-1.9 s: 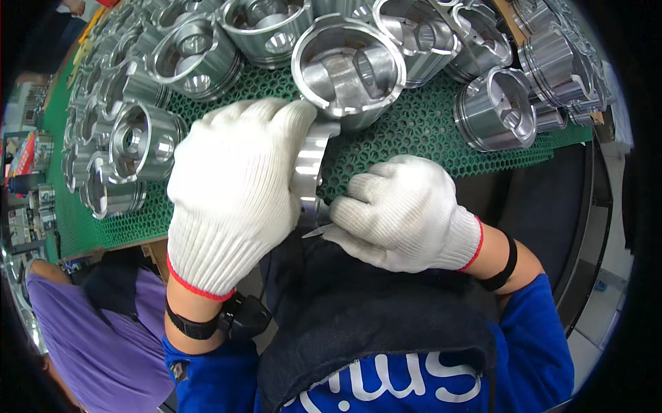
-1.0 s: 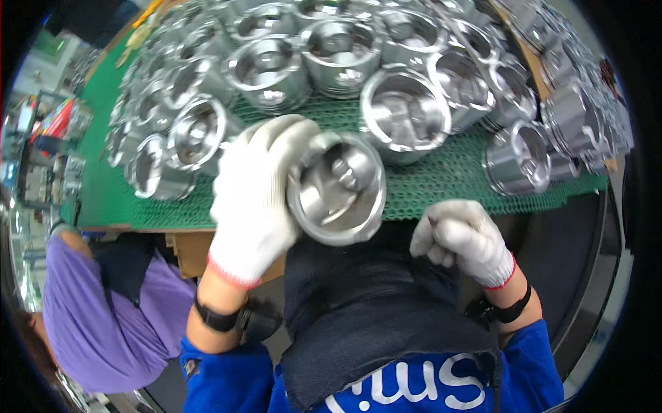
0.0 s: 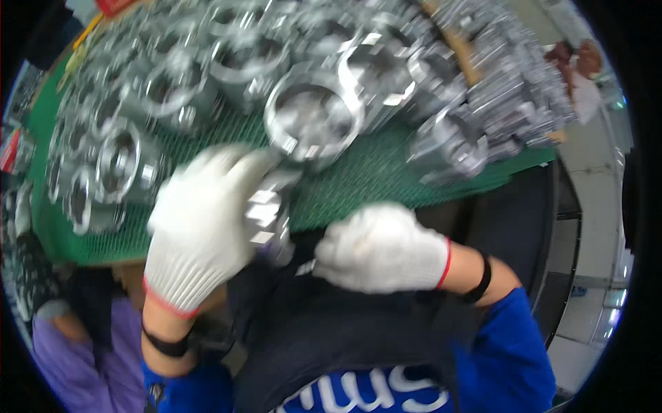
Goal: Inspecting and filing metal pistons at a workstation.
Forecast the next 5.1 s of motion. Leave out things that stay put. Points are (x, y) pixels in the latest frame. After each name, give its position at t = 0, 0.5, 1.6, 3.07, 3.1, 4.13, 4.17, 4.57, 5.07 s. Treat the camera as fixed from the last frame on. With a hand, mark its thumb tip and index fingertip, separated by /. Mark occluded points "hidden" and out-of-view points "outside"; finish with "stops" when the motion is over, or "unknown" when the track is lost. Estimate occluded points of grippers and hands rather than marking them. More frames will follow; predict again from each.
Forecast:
shiny metal piston: (269, 215) (236, 235) (316, 335) (329, 340) (333, 339) (337, 340) (336, 339) (321, 340) (317, 344)
long flat metal file: (388, 49) (377, 30) (324, 280) (351, 294) (340, 295) (306, 292) (289, 290) (325, 279) (291, 273)
small deburring blade: (307, 268) hidden hidden hidden hidden (414, 317) (395, 318) hidden hidden
left hand: (246, 202)/(257, 154) (237, 228)/(239, 185) (314, 337)/(327, 301) (334, 342)/(347, 308) (339, 342)/(351, 306) (323, 362)/(323, 300) (325, 361)/(324, 300) (324, 340)/(329, 296) (326, 346)/(339, 303)
right hand: (331, 262)/(349, 247) (403, 89)/(400, 41) (404, 304)/(384, 278) (425, 299)/(404, 283) (416, 297)/(393, 282) (393, 303)/(361, 292) (380, 297)/(341, 289) (413, 295)/(390, 273) (401, 288)/(378, 269)

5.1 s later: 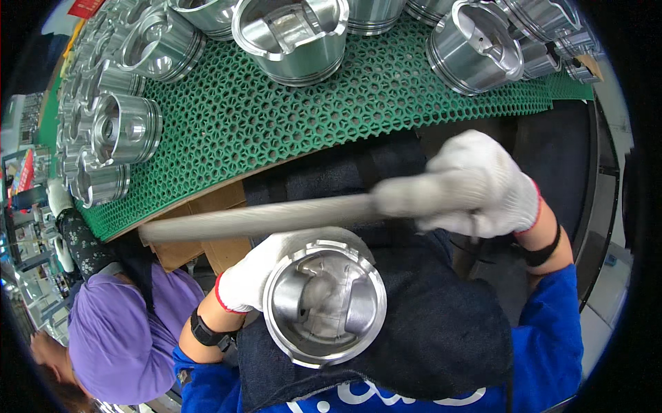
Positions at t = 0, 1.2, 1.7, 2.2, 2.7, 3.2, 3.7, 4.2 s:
shiny metal piston: (324, 303) (75, 215) hidden hidden hidden hidden hidden hidden
shiny metal piston: (292, 37) (292, 37) (292, 37) (199, 134) (260, 165) (215, 219) (238, 222) (254, 214)
long flat metal file: (290, 216) (357, 171) stops
small deburring blade: hidden hidden (396, 152) (415, 164) (400, 88) (318, 200) (313, 206) (332, 200)
left hand: (332, 307)/(354, 251) (73, 220)/(69, 217) (183, 137)/(163, 69) (214, 175)/(190, 144) (271, 213)/(257, 181) (194, 222)/(177, 189) (225, 225)/(193, 178) (198, 211)/(219, 182)
right hand: (425, 235)/(393, 207) (426, 168)/(415, 149) (413, 148)/(377, 132) (430, 161)/(392, 142) (407, 95)/(375, 85) (353, 197)/(304, 181) (348, 197)/(313, 186) (377, 192)/(350, 175)

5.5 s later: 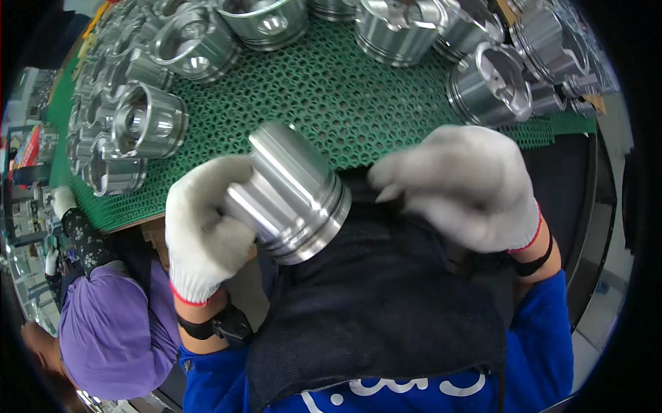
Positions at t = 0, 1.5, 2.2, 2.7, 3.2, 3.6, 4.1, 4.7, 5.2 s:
shiny metal piston: (290, 194) (254, 114) (253, 141) (240, 103) (263, 118) (271, 128) (297, 143) (322, 115) (230, 129)
small deburring blade: (388, 194) hidden hidden hidden hidden hidden hidden (336, 143) hidden
thin metal rod scraper: hidden hidden (432, 209) (409, 190) (383, 169) (488, 240) hidden hidden hidden
left hand: (241, 207)/(248, 169) (240, 121)/(229, 109) (261, 202)/(234, 186) (252, 148)/(242, 125) (298, 186)/(289, 158) (249, 173)/(195, 136) (281, 134)/(297, 82) (313, 94)/(320, 66) (269, 195)/(171, 141)
right hand: (419, 192)/(382, 173) (348, 118)/(310, 96) (397, 138)/(368, 154) (383, 94)/(348, 76) (351, 130)/(321, 161) (565, 313)/(546, 320) (431, 186)/(415, 165) (344, 152)/(362, 145) (396, 194)/(389, 202)

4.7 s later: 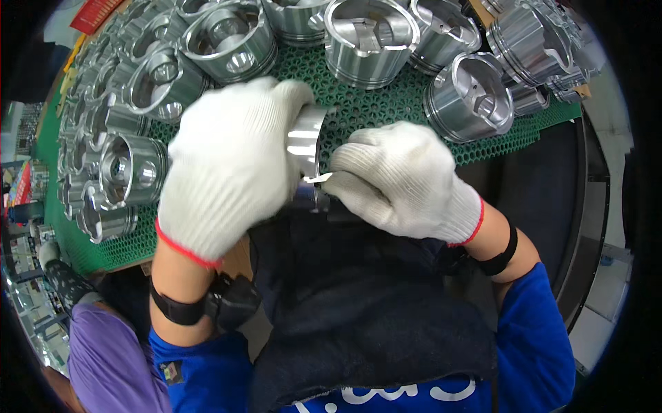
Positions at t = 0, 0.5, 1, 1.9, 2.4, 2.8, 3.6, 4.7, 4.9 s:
shiny metal piston: (302, 155) (208, 180) (272, 175) (304, 151) (286, 187) (116, 281) (71, 259) hidden hidden
long flat metal file: (362, 220) (362, 220) (362, 220) (357, 229) (355, 235) (372, 216) (382, 215) (360, 187) (421, 151)
small deburring blade: (320, 179) hidden hidden (343, 186) hidden hidden hidden hidden hidden
left hand: (291, 130)/(297, 100) (259, 235)/(158, 189) (269, 158)/(258, 107) (280, 117)/(302, 91) (271, 174)/(279, 127) (105, 274)/(101, 257) (294, 264)/(268, 237) (288, 271)/(282, 257) (295, 252)/(289, 233)
right hand: (328, 189)/(346, 177) (384, 223)/(378, 229) (392, 202)/(371, 222) (352, 190)/(365, 177) (393, 244)/(396, 231) (410, 221)/(406, 204) (413, 242)/(405, 216) (404, 228)/(392, 191) (450, 209)/(450, 166)

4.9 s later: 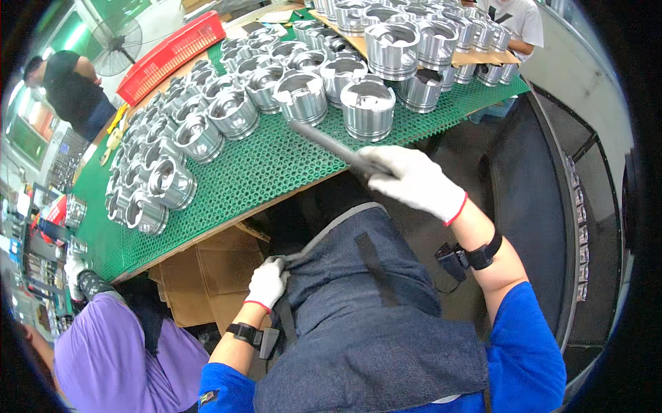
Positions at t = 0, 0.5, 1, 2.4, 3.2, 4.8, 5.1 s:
shiny metal piston: (367, 109) (359, 109) (325, 127) (326, 139) (243, 211) (196, 193) (169, 215)
long flat metal file: (339, 150) (330, 116) (299, 121) (335, 156) (310, 137) (289, 134) (289, 134)
left hand: (289, 273)/(284, 258) (291, 270)/(270, 246) (292, 262)/(287, 256) (322, 157)/(323, 150) (249, 234)/(240, 215) (152, 204)/(189, 177) (125, 244)/(158, 203)
right hand: (374, 184)/(363, 153) (363, 139)/(354, 123) (333, 150)/(322, 130) (364, 185)/(354, 163) (344, 139)/(322, 126) (302, 154)/(278, 143) (219, 170)/(195, 167)

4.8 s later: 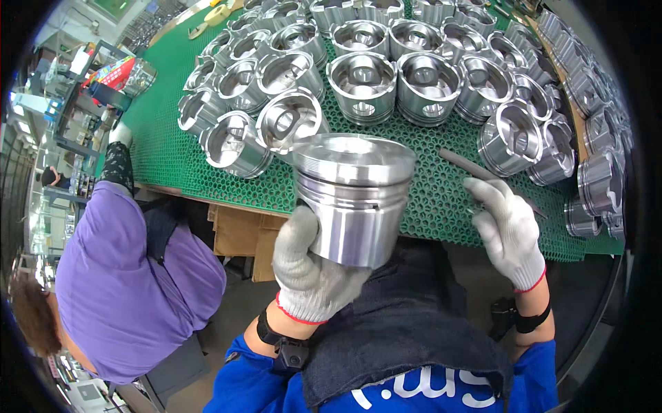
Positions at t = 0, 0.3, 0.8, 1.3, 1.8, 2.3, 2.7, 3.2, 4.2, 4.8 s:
shiny metal piston: (350, 198) (294, 219) (276, 226) (285, 220) (288, 229) (307, 229) (317, 215) (366, 165) stops
small deburring blade: hidden (376, 201) (352, 197) (334, 226) (411, 203) hidden hidden hidden hidden hidden
left hand: (282, 211)/(347, 165) (219, 280)/(277, 178) (249, 300)/(263, 203) (341, 263)/(301, 215) (235, 241)/(261, 198) (203, 251)/(277, 186) (277, 265)/(309, 199) (387, 286)/(396, 269) (377, 306)/(380, 290) (350, 277)/(360, 254)
right hand: (481, 212)/(472, 186) (415, 212)/(388, 190) (390, 208)/(363, 190) (388, 234)/(353, 209) (430, 214)/(407, 192) (408, 214)/(382, 187) (424, 229)/(401, 203) (483, 194)/(469, 181) (488, 198)/(473, 180) (474, 203)/(463, 179)

